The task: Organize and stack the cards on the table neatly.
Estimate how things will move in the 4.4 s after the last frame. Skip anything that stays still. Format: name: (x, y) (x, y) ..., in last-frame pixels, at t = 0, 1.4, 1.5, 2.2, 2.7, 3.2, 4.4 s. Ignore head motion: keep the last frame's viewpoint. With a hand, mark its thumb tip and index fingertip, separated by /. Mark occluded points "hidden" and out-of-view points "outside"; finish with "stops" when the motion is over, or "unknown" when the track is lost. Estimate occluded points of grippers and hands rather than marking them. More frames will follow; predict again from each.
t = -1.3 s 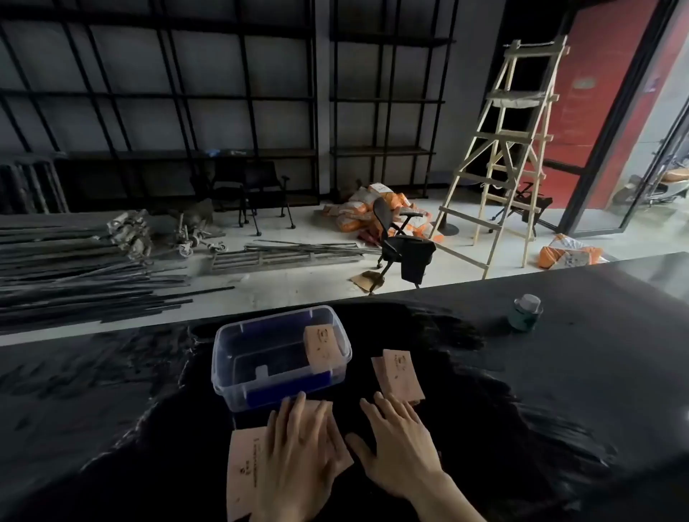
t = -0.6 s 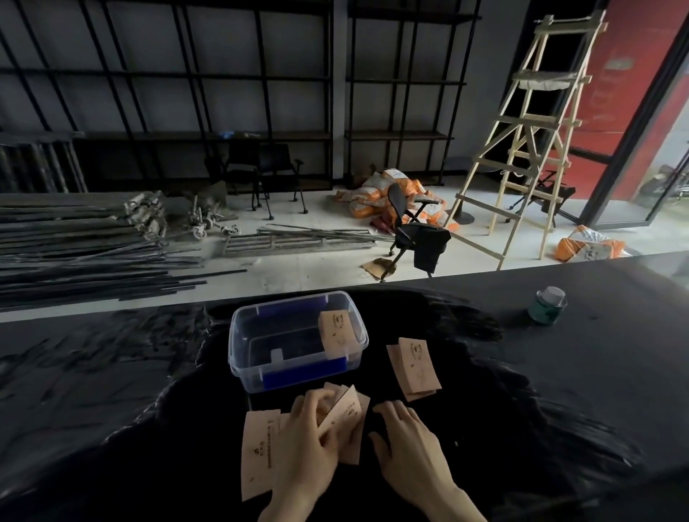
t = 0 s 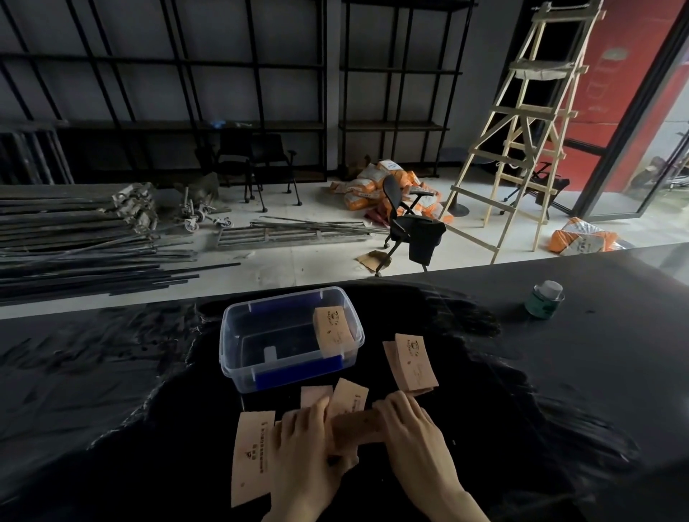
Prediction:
stack of brown paper cards: (357, 428) (355, 430) (354, 430) (359, 438) (363, 437) (353, 432) (315, 437)
brown paper card: (347, 400) (328, 386) (327, 389) (347, 393) (360, 387) hidden hidden
brown paper card: (252, 456) (252, 456) (252, 456) (252, 456) (252, 456) (244, 429) (265, 421)
left hand: (358, 450)/(328, 394) (324, 398)/(323, 377) (330, 424)/(316, 375) (335, 419)/(340, 377) (351, 402)/(358, 368) (314, 421)/(305, 392) (271, 425)/(261, 390)
right hand: (380, 458)/(374, 420) (376, 437)/(377, 407) (376, 439)/(379, 405) (370, 447)/(377, 409) (373, 444)/(379, 397) (370, 431)/(375, 407) (329, 450)/(333, 414)

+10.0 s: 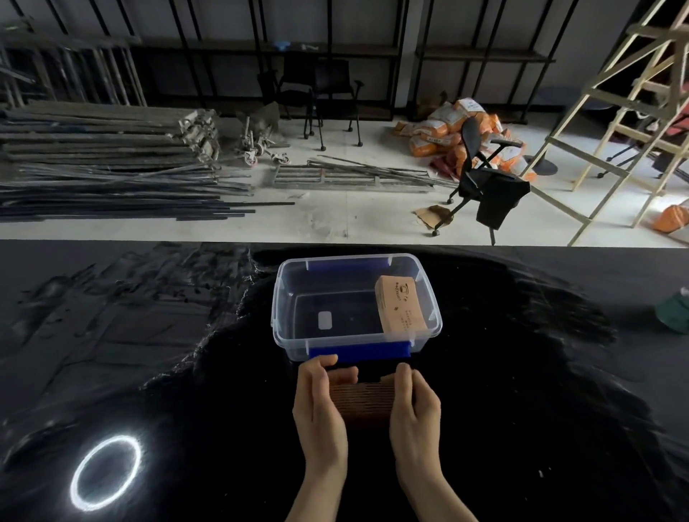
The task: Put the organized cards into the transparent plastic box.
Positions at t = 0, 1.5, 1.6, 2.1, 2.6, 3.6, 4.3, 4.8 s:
stack of brown paper cards: (364, 403) (388, 368) (386, 353) (348, 301) (309, 308) (344, 306) (363, 338) (364, 340)
transparent plastic box with blue latches: (356, 307) (356, 307) (356, 307) (356, 307) (359, 307) (348, 334) stops
left hand: (317, 365)/(337, 356) (413, 386)/(399, 338) (399, 379)/(387, 341) (356, 312)/(351, 304) (310, 294)/(299, 290) (349, 293)/(337, 293) (373, 329)/(332, 313) (373, 317)/(357, 330)
right hand: (404, 361)/(384, 379) (405, 287)/(403, 327) (401, 281)/(398, 307) (355, 322)/(356, 307) (350, 351)/(352, 311) (452, 360)/(475, 327) stops

